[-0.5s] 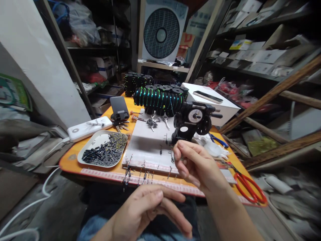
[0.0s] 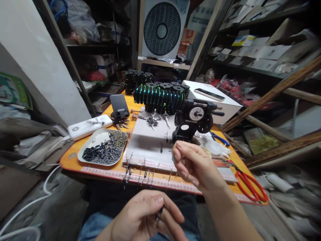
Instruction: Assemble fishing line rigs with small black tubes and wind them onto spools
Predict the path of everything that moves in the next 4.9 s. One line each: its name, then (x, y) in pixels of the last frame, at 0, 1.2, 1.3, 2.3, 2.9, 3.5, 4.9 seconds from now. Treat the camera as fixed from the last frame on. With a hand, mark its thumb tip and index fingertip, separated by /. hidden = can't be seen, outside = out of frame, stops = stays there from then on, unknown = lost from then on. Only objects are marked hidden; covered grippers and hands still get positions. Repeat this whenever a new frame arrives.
fishing line rig with small black tubes: (159, 215) (167, 176) (165, 177) (158, 195) (158, 198) (159, 197) (164, 184)
left hand: (163, 194)/(182, 218) (169, 169)/(174, 191) (165, 171)/(172, 194) (158, 190)/(164, 216) (159, 193)/(164, 222) (159, 197)/(168, 227) (163, 177)/(163, 190)
right hand: (177, 143)/(178, 159) (172, 140)/(176, 160) (169, 141)/(174, 161) (168, 144)/(173, 163) (170, 144)/(175, 164) (172, 143)/(175, 164) (174, 131)/(179, 147)

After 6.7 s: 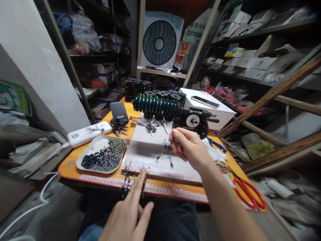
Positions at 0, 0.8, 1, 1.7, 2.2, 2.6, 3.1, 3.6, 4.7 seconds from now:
fishing line rig with small black tubes: (171, 163) (165, 219) (162, 219) (171, 171) (168, 186) (166, 200) (162, 202) (161, 214) (171, 178)
left hand: (149, 202)/(146, 171) (163, 197)/(177, 224) (164, 200)/(181, 228) (168, 168)/(177, 174) (166, 179)/(176, 208) (164, 190)/(179, 211) (158, 197)/(166, 227) (162, 201)/(177, 231) (173, 172)/(173, 186)
right hand: (172, 130)/(170, 143) (172, 151)/(179, 170) (172, 150)/(179, 169) (172, 150)/(164, 161) (172, 149)/(179, 168) (173, 149)/(179, 167) (174, 149)/(180, 168) (175, 149)/(181, 168) (178, 141)/(180, 157)

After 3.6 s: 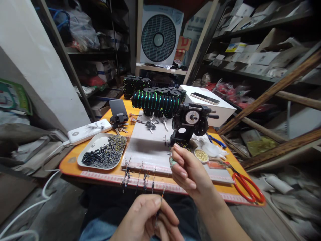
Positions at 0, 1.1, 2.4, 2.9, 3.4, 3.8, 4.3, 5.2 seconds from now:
fishing line rig with small black tubes: (160, 208) (170, 173) (153, 202) (154, 192) (170, 159) (171, 166) (165, 202) (169, 175)
left hand: (161, 196)/(175, 224) (171, 167)/(172, 181) unknown
right hand: (174, 144)/(180, 163) (177, 137)/(179, 153) (160, 176)/(160, 184) (173, 150)/(167, 147) (169, 128)/(169, 132) (178, 140)/(177, 154) (173, 144)/(181, 162) (176, 146)/(169, 156)

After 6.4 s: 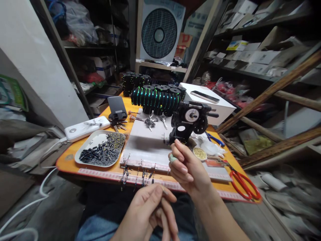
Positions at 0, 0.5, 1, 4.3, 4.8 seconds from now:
fishing line rig with small black tubes: (162, 191) (153, 202) (155, 203) (154, 214) (166, 184)
left hand: (161, 185)/(174, 202) (152, 204)/(165, 220) (146, 210)/outside unknown
right hand: (176, 139)/(181, 158) (154, 198)/(153, 200) (158, 191)/(157, 196) (159, 195)/(158, 198) (167, 199)/(164, 200)

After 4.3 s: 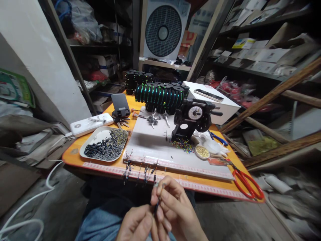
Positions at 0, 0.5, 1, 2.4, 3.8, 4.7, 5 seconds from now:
fishing line rig with small black tubes: (156, 206) (168, 179) (168, 169) (164, 168) (175, 149) (172, 193) (170, 200)
right hand: (161, 189)/(160, 192) (169, 194)/(166, 194) (175, 138)/(180, 155) (172, 141)/(177, 160) (184, 127)/(182, 139) (182, 139)/(186, 157) (182, 141)/(187, 158)

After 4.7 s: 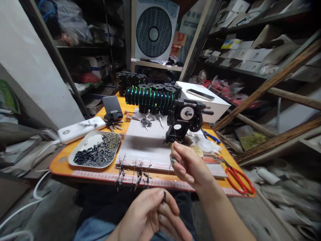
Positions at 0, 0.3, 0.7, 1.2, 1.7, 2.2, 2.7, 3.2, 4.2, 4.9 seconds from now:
fishing line rig with small black tubes: (165, 197) (163, 205) (162, 210) (162, 158) (163, 170) (160, 186) (157, 193) (158, 195) (164, 163) (166, 178)
left hand: (162, 189)/(176, 213) (162, 195)/(174, 224) (162, 199)/(177, 228) (163, 153)/(173, 157) (164, 164)/(167, 175) (159, 179)/(165, 193) (156, 188)/(160, 203) (156, 193)/(160, 211) (173, 163)/(175, 147) (167, 172)/(166, 186)
right hand: (173, 142)/(179, 159) (173, 143)/(179, 160) (173, 143)/(177, 161) (166, 146)/(156, 153) (168, 136)/(174, 154) (171, 137)/(176, 154) (169, 138)/(174, 155) (171, 138)/(176, 155) (178, 129)/(166, 144) (174, 133)/(178, 150)

